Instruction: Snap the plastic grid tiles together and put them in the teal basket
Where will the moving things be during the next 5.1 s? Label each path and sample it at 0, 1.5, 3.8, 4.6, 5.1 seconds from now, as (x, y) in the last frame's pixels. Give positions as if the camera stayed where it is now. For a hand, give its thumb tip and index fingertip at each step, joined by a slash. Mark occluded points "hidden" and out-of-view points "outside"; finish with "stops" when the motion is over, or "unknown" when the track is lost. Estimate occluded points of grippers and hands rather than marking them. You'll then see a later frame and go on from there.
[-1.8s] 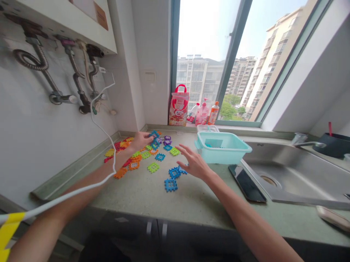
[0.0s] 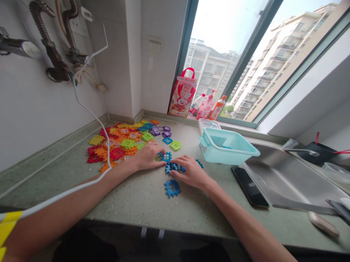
left hand: (166, 163)/(165, 157) (160, 158)/(160, 151) unknown

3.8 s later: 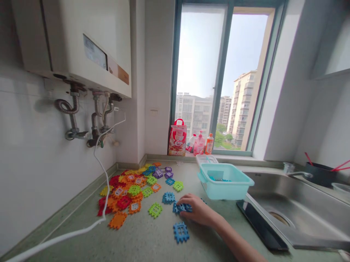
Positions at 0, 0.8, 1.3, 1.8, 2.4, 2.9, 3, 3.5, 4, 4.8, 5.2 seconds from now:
blue grid tile: (182, 207) (182, 209) (182, 209) (185, 193) hidden hidden hidden hidden hidden hidden hidden
teal grid tile: (169, 197) (169, 197) (169, 197) (170, 198) (171, 200) (174, 207) (174, 206) (174, 206) (179, 199) hidden hidden
teal grid tile: (169, 199) (169, 199) (169, 199) (170, 200) (171, 202) (174, 209) (174, 208) (174, 208) (180, 201) hidden hidden
dark teal grid tile: (202, 203) (202, 203) (202, 203) (202, 203) (202, 203) (202, 203) (202, 203) (202, 203) (202, 203) (202, 203) (192, 206)
right hand: (181, 216)/(175, 207) (180, 216)/(175, 207) (182, 217)/(175, 209) (187, 198)/(184, 192) (221, 171)/(222, 166) (177, 213)/(175, 206) (177, 213)/(175, 206) (177, 212)/(176, 205) (183, 204)/(180, 200) (213, 178)/(209, 176) (190, 217)/(186, 208)

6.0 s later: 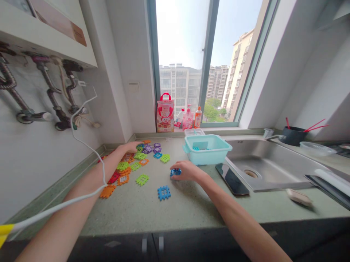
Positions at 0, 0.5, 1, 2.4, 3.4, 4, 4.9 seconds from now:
blue grid tile: (176, 172) (176, 172) (177, 169) (161, 177) stops
dark teal grid tile: (177, 171) (177, 171) (177, 168) (174, 171) (177, 171) (173, 170) (162, 176)
light blue grid tile: hidden hidden (138, 142) (154, 170) (162, 176) stops
left hand: (135, 152)/(143, 143) (137, 151)/(144, 144) (137, 144)/(136, 144) (155, 176)/(156, 162) (159, 182)/(162, 165) stops

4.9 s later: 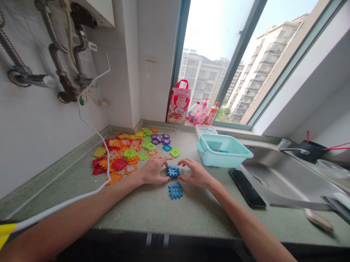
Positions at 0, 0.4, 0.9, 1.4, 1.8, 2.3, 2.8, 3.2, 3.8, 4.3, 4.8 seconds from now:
blue square frame tile: (175, 191) (175, 191) (175, 191) (176, 172) stops
teal patterned tile: (167, 148) (167, 148) (167, 148) (167, 148) (167, 148) (167, 148) (167, 148) (167, 153) (162, 156) (173, 155) (174, 161)
left hand: (169, 178)/(174, 159) (169, 177)/(175, 159) (167, 173)/(172, 156) (170, 179)/(176, 158) (171, 181)/(177, 159) (164, 178)/(172, 160) (155, 160)/(165, 150) (167, 157)/(163, 156) (164, 162)/(163, 153) (170, 152)/(175, 148) (173, 167)/(177, 147)
right hand: (180, 177)/(178, 166) (179, 177)/(179, 174) (179, 201)/(174, 188) (180, 177)/(175, 171) (177, 180)/(173, 176) (182, 165)/(179, 164) (174, 158)/(175, 150) (180, 157)/(179, 150) (182, 158)/(176, 153) (176, 165)/(172, 154) (175, 169)/(172, 161)

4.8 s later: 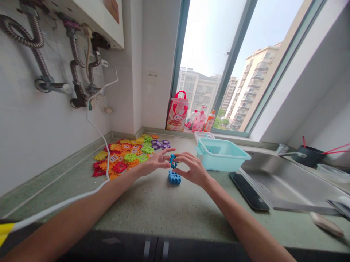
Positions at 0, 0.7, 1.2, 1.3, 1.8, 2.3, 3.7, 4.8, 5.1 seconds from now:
blue square frame tile: (174, 178) (174, 178) (175, 176) (175, 174) (209, 143) (226, 149) hidden hidden hidden
blue grid tile: (174, 180) (174, 179) (175, 177) (175, 174) (209, 143) (227, 149) hidden hidden hidden
dark teal grid tile: (174, 178) (174, 179) (175, 177) (175, 174) (209, 143) (226, 149) hidden hidden hidden
teal patterned tile: (173, 161) (173, 175) (175, 174) (175, 171) (209, 141) (226, 147) hidden hidden hidden
light blue grid tile: (174, 179) (174, 179) (175, 177) (175, 174) (209, 143) (226, 149) hidden hidden hidden
lime green grid tile: hidden (179, 157) (179, 157) (179, 157) (179, 157) (179, 157) (180, 159) (182, 166) (182, 166)
lime green grid tile: hidden hidden hidden hidden hidden hidden (149, 168) (169, 171) (168, 171)
lime green grid tile: (130, 157) (130, 157) (130, 157) (130, 157) (130, 157) (130, 157) (123, 154) (168, 170) (167, 170)
left hand: (172, 165)/(177, 149) (171, 185)/(168, 176) (170, 181)/(168, 174) (169, 181)/(168, 173) (171, 175)/(172, 159) (170, 176)/(171, 162) (131, 160)/(129, 155) (170, 168)/(169, 164) (170, 176)/(168, 169)
right hand: (174, 169)/(172, 161) (178, 181)/(174, 176) (177, 182)/(175, 172) (177, 181)/(175, 172) (208, 147)/(209, 142) (223, 150)/(227, 147) (179, 164)/(177, 159) (183, 165)/(179, 160) (178, 170)/(175, 161)

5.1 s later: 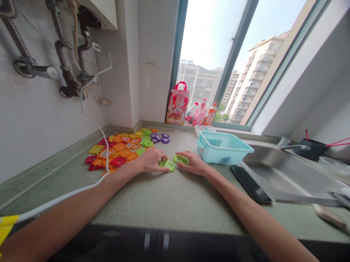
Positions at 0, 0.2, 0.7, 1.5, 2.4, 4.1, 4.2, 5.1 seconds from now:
lime green grid tile: (182, 159) (182, 160) (185, 157) (180, 157) (189, 164) (173, 168) stops
lime green grid tile: (168, 165) (168, 165) (169, 167) (163, 165) (169, 167) (173, 171) stops
lime green grid tile: (167, 164) (167, 163) (168, 165) (163, 163) (169, 166) (173, 169) stops
lime green grid tile: (147, 143) (147, 143) (147, 143) (147, 143) (147, 143) (157, 141) (167, 148) (174, 165)
left hand: (170, 170)/(167, 163) (168, 169)/(166, 163) (168, 171)/(171, 164) (163, 171)/(166, 156) (167, 172)/(172, 156) (154, 140)/(153, 145) (162, 145)/(161, 150) (150, 165)/(149, 159)
right hand: (178, 163)/(174, 155) (177, 164)/(174, 156) (181, 160)/(177, 150) (181, 159)/(180, 154) (185, 169)/(185, 160) (176, 162)/(174, 152) (175, 162)/(176, 153) (179, 170)/(176, 166)

